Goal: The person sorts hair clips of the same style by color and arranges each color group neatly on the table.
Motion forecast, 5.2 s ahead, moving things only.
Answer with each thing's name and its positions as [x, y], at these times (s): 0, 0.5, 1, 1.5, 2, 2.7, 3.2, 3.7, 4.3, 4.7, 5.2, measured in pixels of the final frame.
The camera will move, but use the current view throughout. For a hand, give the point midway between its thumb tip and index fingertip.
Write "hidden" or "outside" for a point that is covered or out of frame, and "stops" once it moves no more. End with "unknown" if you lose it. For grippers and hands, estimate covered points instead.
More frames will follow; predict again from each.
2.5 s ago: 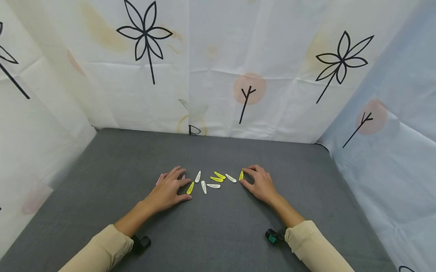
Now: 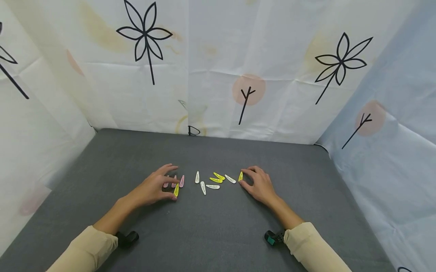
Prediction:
yellow hair clip: [176, 191] [155, 197] stops
left hand: [176, 193] [155, 199] stops

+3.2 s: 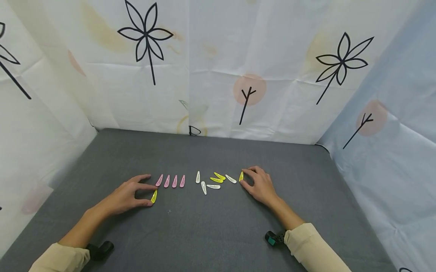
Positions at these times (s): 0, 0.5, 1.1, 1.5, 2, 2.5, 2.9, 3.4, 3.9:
left hand: [152, 198] [152, 198] [183, 184] [208, 186] [212, 185] [215, 183] stops

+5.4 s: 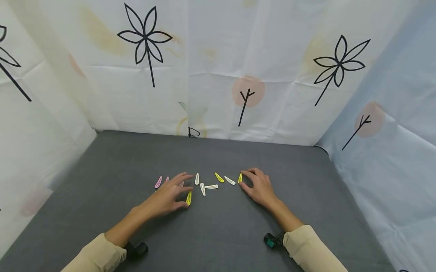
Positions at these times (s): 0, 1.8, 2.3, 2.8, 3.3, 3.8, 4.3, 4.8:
yellow hair clip: [189, 198] [161, 198] stops
left hand: [189, 199] [160, 199] [160, 200] [181, 188] [214, 180] [217, 180] stops

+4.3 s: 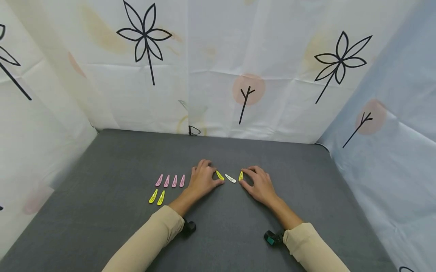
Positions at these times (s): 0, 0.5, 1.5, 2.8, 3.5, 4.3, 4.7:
yellow hair clip: [220, 176] [221, 176] [202, 188] [170, 197] stops
left hand: [219, 177] [221, 177] [202, 189] [169, 198] stops

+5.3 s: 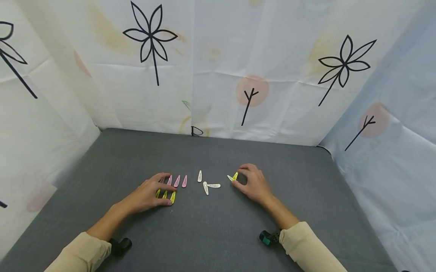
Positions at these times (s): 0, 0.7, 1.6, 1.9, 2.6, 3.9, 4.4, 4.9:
yellow hair clip: [235, 177] [197, 191] [182, 197] stops
white hair clip: [230, 178] [230, 178] [230, 178] [230, 178] [230, 178] [239, 179] stops
right hand: [233, 178] [195, 193] [179, 199] [180, 198] [220, 179] [237, 179] stops

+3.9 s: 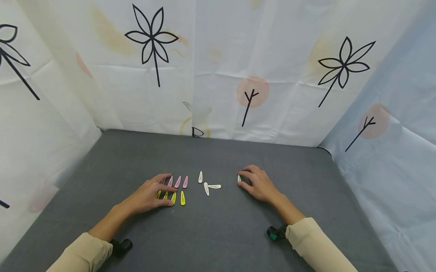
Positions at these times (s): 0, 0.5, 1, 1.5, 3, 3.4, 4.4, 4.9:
left hand: [173, 200] [172, 199] [172, 200] [172, 199] [184, 197] [197, 191] [201, 179] unknown

